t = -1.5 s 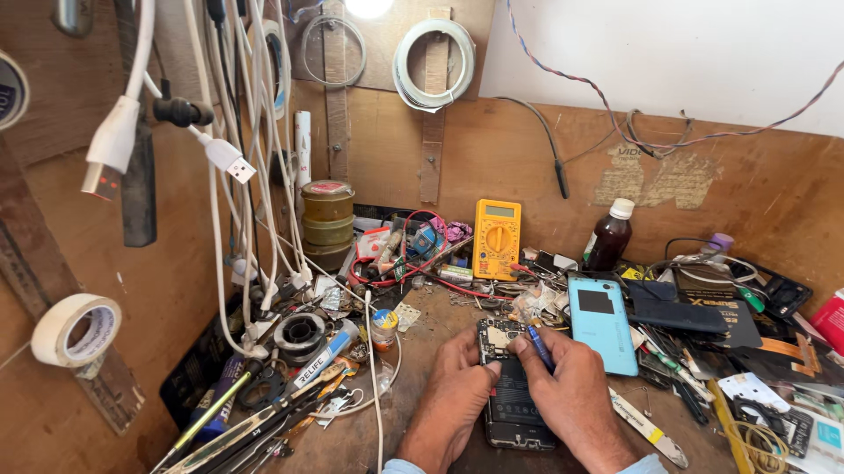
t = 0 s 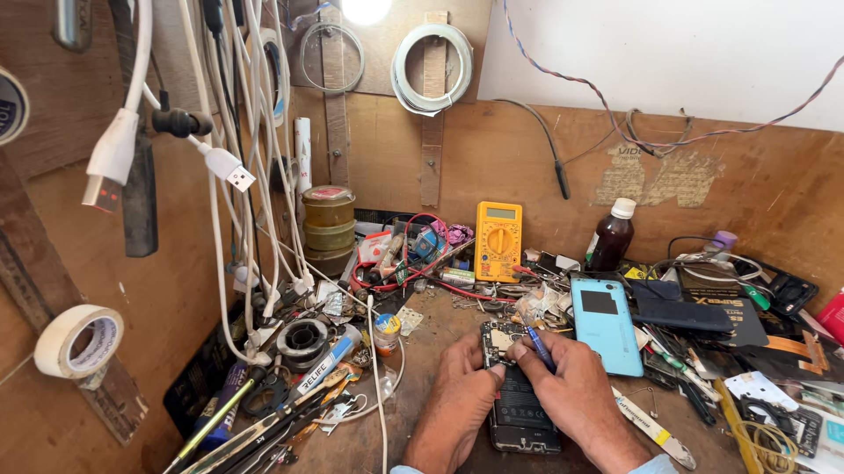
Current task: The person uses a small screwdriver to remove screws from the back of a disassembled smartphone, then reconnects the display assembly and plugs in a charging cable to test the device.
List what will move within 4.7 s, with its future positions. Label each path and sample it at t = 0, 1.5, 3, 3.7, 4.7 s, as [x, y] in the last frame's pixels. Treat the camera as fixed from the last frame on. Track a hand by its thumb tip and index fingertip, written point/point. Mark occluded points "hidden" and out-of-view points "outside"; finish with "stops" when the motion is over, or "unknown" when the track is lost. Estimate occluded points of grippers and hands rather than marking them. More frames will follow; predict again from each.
small blue screwdriver: [539, 348] [528, 329] [560, 343] [559, 343] [573, 328]
right hand: [517, 348]/[521, 357] [505, 325]/[517, 333] [539, 344]/[543, 347] [537, 343]/[544, 354] [556, 332]/[549, 322]

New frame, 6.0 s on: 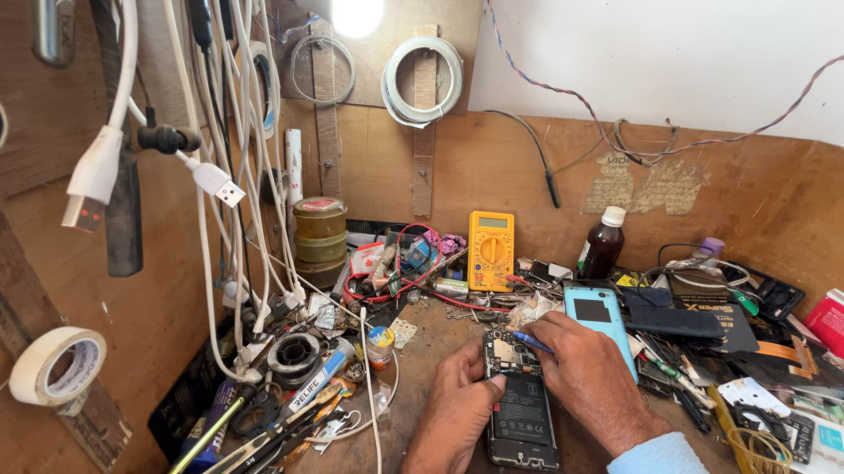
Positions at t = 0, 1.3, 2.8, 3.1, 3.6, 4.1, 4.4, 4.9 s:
disassembled black smartphone: [518, 399] [519, 400] [496, 373] [493, 357] [392, 371] [337, 405] [330, 407] [292, 394]
small blue screwdriver: [530, 342] [567, 325] hidden [564, 414] stops
left hand: [501, 386]/[507, 342] [503, 384]/[512, 338] [483, 357]/[476, 331] [475, 333]/[473, 317] [368, 343]/[369, 329] [315, 387]/[309, 371] [299, 389]/[297, 373] [257, 370]/[254, 355]
right hand: [539, 349]/[525, 328] [538, 324]/[541, 324] [553, 349]/[559, 336] [550, 340]/[554, 330] [534, 337]/[541, 331] [387, 348]/[397, 349] [380, 394]/[396, 396] outside

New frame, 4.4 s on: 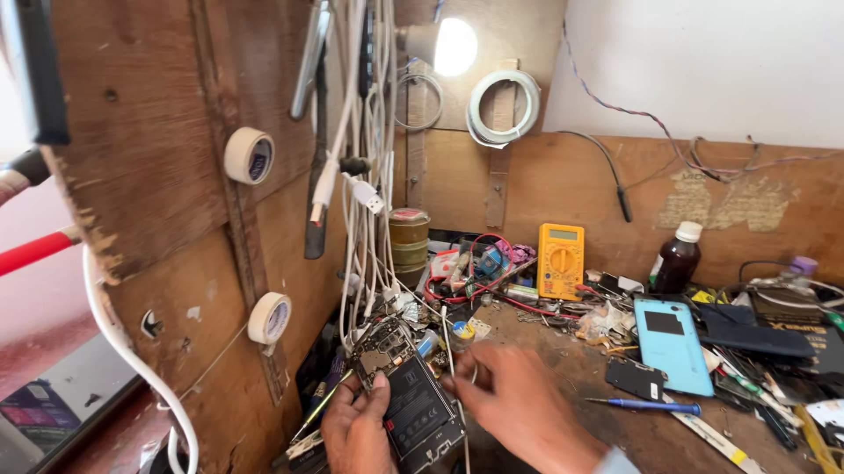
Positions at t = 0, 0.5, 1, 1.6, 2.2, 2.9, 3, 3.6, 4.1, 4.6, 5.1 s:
disassembled black smartphone: [409, 399] [381, 381] [380, 379] [403, 414] [402, 413] [442, 388] [483, 370] [537, 334] [551, 338] stops
white charging cable: [454, 378] [454, 378] [454, 378] [459, 394] [497, 384] [620, 411] [624, 412] [629, 405] [607, 393] [600, 387] [599, 388]
long black tweezers: hidden hidden [454, 343] hidden hidden [429, 361] stops
left hand: [383, 379]/[380, 366] [354, 357]/[350, 344] [347, 361]/[335, 340] [374, 390]/[360, 379] [372, 389]/[361, 378] [421, 356]/[425, 354] [472, 360]/[468, 350] [537, 328]/[491, 301] [550, 335]/[542, 321] [550, 336]/[540, 323] [556, 336]/[545, 318]
right hand: [459, 388]/[473, 392] outside/[456, 470] [478, 380]/[493, 371] [457, 354]/[466, 359] [491, 334]/[494, 327] [604, 354]/[578, 358] [605, 360]/[581, 350] [600, 378]/[593, 367] [595, 388]/[591, 387] [591, 386]/[586, 407] [592, 388]/[592, 413]

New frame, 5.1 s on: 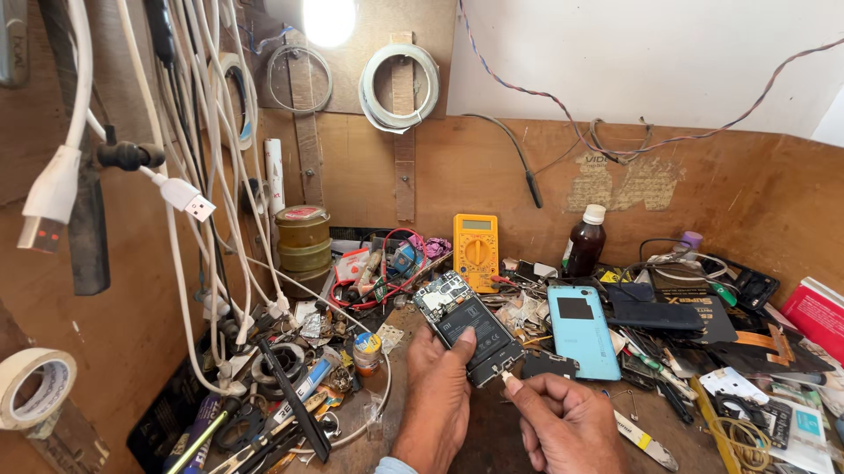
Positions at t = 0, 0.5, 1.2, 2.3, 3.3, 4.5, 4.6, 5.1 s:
disassembled black smartphone: [467, 329] [460, 331] [468, 332] [487, 325] [456, 334] [480, 335] stops
white charging cable: [512, 382] [509, 379] [513, 382] [541, 398] [508, 387] [522, 384] stops
left hand: [471, 330]/[461, 312] [463, 336]/[445, 318] [472, 333]/[463, 319] [488, 325]/[483, 299] [475, 312]/[469, 327] [479, 342]/[472, 328] stops
right hand: [509, 379]/[510, 404] [502, 377]/[502, 397] [505, 382]/[511, 386] [496, 384]/[537, 338] [504, 393]/[517, 376] [515, 385]/[525, 382] [518, 384]/[525, 379] [517, 378]/[522, 375]

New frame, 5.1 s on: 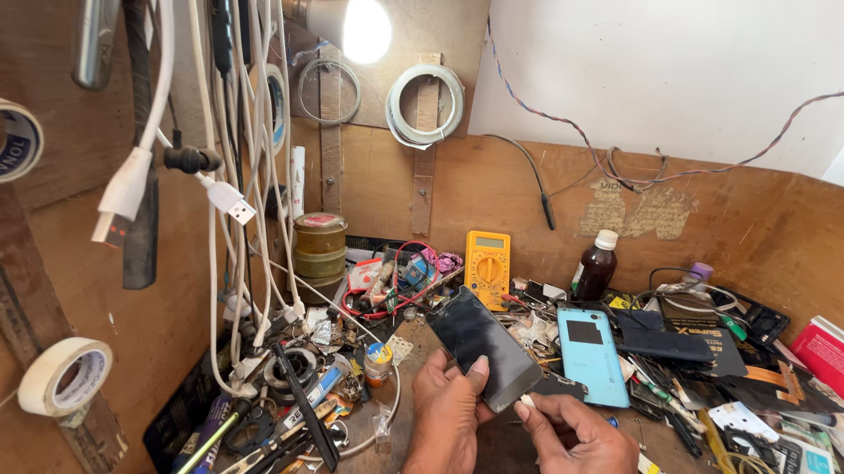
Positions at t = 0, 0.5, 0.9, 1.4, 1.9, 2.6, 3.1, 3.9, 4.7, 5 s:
disassembled black smartphone: [484, 350] [483, 348] [485, 355] [478, 355] [450, 353] [452, 358] [453, 354] [470, 355] [480, 360] [483, 362]
white charging cable: [527, 402] [527, 424] [526, 444] [509, 447] [468, 449] [453, 435] outside outside outside outside
left hand: [485, 359]/[476, 342] [479, 358]/[470, 338] [478, 361]/[480, 339] [458, 348]/[472, 337] [418, 335]/[442, 343] [410, 329]/[429, 342] [420, 338]/[433, 355] [435, 334]/[453, 348] [447, 342]/[462, 359] [451, 342]/[463, 361]
right hand: [521, 400]/[527, 398] [525, 397]/[544, 395] [532, 391]/[540, 395] [533, 396]/[538, 399] [531, 401]/[536, 395] [517, 414]/[524, 397] [499, 401]/[502, 400] [535, 402]/[553, 409] [546, 360]/[544, 379] [545, 358]/[543, 373]

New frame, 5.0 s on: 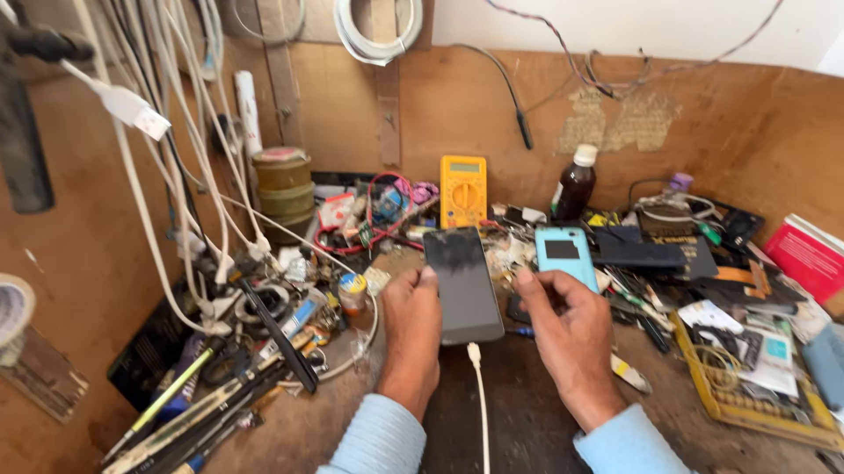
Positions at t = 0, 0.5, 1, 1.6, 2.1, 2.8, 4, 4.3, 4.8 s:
white charging cable: [483, 407] [487, 397] [483, 384] [489, 439] [481, 449] [482, 426] [482, 399] [479, 393] [478, 387]
left hand: [430, 269]/[444, 286] [441, 270]/[459, 273] [450, 271]/[462, 263] [448, 279]/[462, 267] [450, 278]/[464, 264] [446, 285]/[459, 273] stops
right hand: [522, 274]/[521, 290] [505, 299]/[512, 300] [506, 297]/[512, 302] [505, 300]/[512, 301] [504, 296]/[508, 301] [500, 303]/[507, 302] stops

